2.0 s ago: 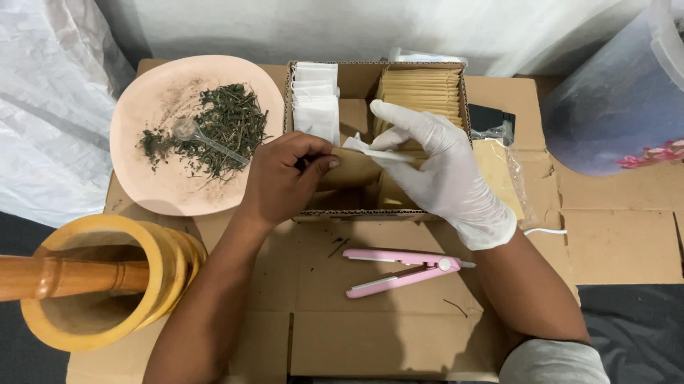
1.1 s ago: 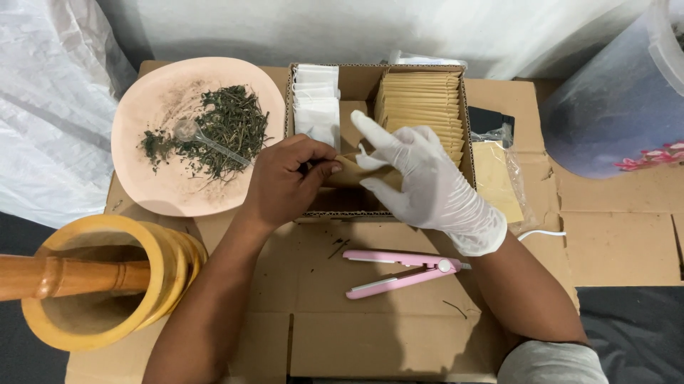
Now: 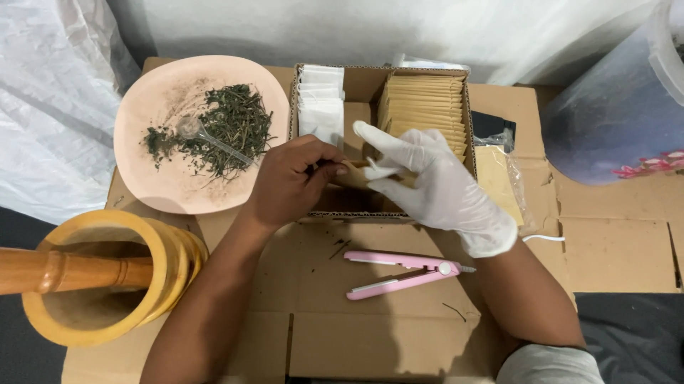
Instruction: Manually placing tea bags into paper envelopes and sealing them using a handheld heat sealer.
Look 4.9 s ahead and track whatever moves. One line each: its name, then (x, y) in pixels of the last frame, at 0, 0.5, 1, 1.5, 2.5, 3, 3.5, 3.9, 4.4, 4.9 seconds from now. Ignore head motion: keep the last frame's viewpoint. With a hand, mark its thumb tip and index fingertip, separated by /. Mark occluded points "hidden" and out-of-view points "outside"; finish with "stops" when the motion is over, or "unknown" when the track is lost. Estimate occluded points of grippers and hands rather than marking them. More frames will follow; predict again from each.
brown paper envelope: (354, 176) (354, 175) (358, 175) (363, 165) (360, 167) stops
white tea bag with string: (376, 171) (371, 170) (377, 169) (381, 156) (371, 157) (369, 152) (370, 151) hidden hidden hidden
right hand: (369, 187)/(366, 159) (366, 187)/(356, 151) (370, 192)/(359, 134) (376, 173)/(370, 118) (367, 175)/(372, 112) (370, 175)/(369, 113) (372, 173)/(373, 118) (374, 170)/(370, 122) (373, 175)/(362, 129) (370, 169)/(367, 121)

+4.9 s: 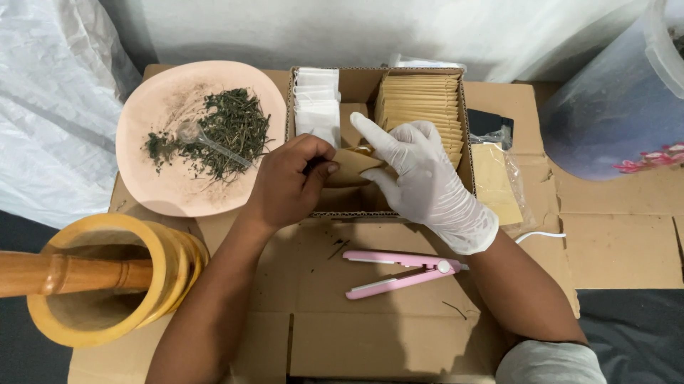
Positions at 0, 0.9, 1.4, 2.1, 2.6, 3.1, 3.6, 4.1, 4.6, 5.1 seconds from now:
left hand: (333, 162)/(331, 162) (332, 159)/(329, 161) (346, 175)/(333, 156) (334, 168)/(320, 143) (329, 166)/(333, 148) (342, 174)/(342, 166) (346, 178)/(333, 168) (340, 174)/(334, 160) (342, 178)/(335, 157) (346, 172)/(331, 154)
right hand: (365, 170)/(360, 121) (361, 168)/(364, 119) (364, 163)/(354, 126) (361, 165)/(364, 122) (365, 157)/(361, 144) (357, 167)/(355, 156) (353, 171)/(352, 160) (353, 169)/(350, 143) (352, 169)/(347, 137) (346, 171)/(347, 126)

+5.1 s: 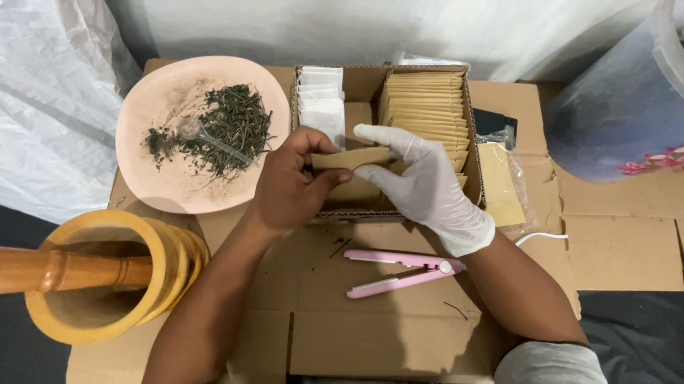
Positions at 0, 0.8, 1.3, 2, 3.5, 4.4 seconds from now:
left hand: (350, 170)/(335, 152) (343, 155)/(352, 159) (335, 162)/(342, 154) (336, 158)/(336, 150) (341, 157)/(337, 149) (348, 161)/(347, 157)
right hand: (350, 169)/(352, 123) (371, 173)/(371, 154) (367, 163)/(365, 154) (363, 165)/(362, 153) (368, 159)/(367, 145) (367, 159)/(364, 147)

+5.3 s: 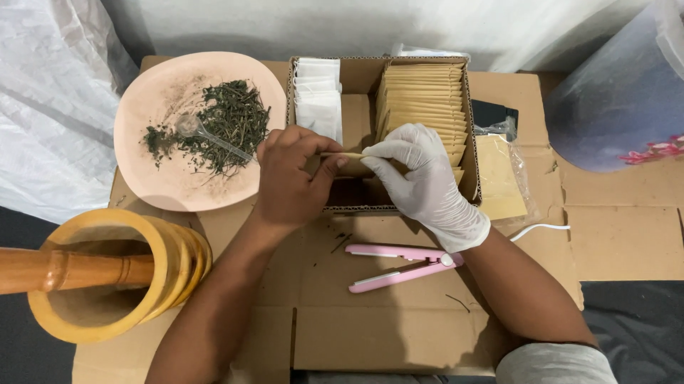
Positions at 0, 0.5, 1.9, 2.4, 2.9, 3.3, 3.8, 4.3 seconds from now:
brown paper envelope: (349, 164) (349, 172) (347, 180) stops
pink handheld heat sealer: (409, 262) (409, 262) (409, 262) (409, 262) (409, 262) (409, 262) (409, 262) (429, 274)
left hand: (343, 154)/(339, 152) (338, 151)/(339, 154) (332, 159)/(336, 156) (329, 161)/(320, 154) (334, 163)/(327, 151) (331, 159)/(326, 154) (326, 157)/(324, 159) (327, 157)/(322, 161)
right hand: (366, 157)/(366, 156) (365, 156)/(363, 152) (365, 161)/(365, 162) (364, 160)/(368, 162) (368, 156)/(365, 147) (371, 157)/(369, 142) (394, 290)/(395, 243) (425, 287)/(417, 255)

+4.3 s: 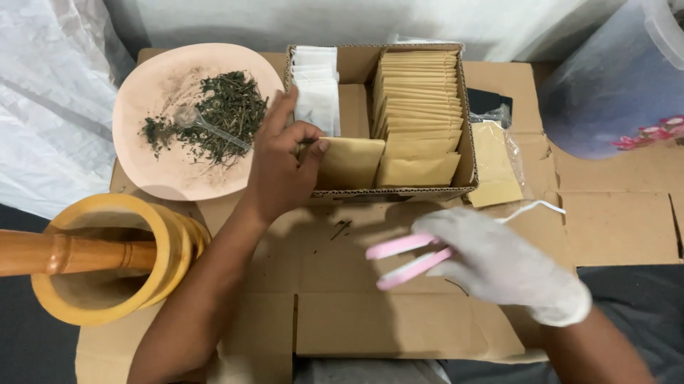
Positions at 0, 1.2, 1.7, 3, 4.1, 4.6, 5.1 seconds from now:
brown paper envelope: (349, 163) (336, 159) (333, 158) (332, 156) (329, 156) (333, 157) hidden
pink handheld heat sealer: (427, 254) (377, 135) (376, 134) (373, 135) (372, 135) (374, 137) (374, 142)
left hand: (325, 141)/(320, 146) (311, 130)/(313, 136) (305, 129)/(308, 133) (306, 130)/(311, 137) (307, 131)/(315, 137) (314, 135)/(315, 131) (348, 158)/(345, 129)
right hand: (424, 267)/(415, 236) (362, 152)/(373, 113) (360, 151)/(372, 113) (357, 154)/(367, 108) (360, 151)/(368, 114) stops

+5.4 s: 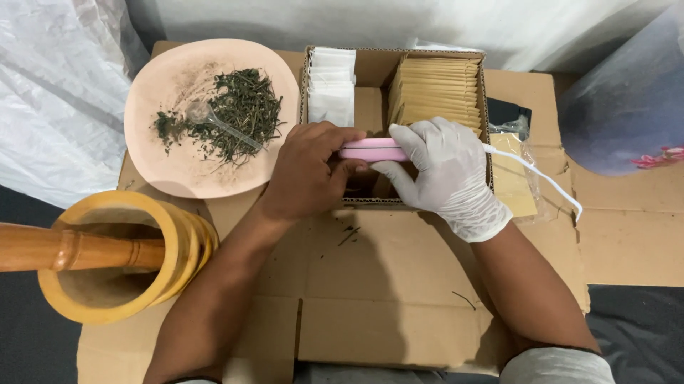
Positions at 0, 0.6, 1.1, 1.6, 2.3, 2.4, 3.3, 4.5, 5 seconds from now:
left hand: (365, 162)/(362, 134) (364, 166)/(360, 143) (374, 163)/(362, 123) (372, 163)/(362, 127) (367, 166)/(364, 132) (369, 166)/(363, 132) (372, 161)/(363, 127) (369, 159)/(366, 137) (376, 169)/(363, 109)
right hand: (376, 161)/(391, 127) (376, 169)/(393, 138) (376, 165)/(395, 135) (377, 162)/(395, 136) (376, 162)/(395, 135) (376, 162)/(395, 135) (375, 162)/(396, 139) stops

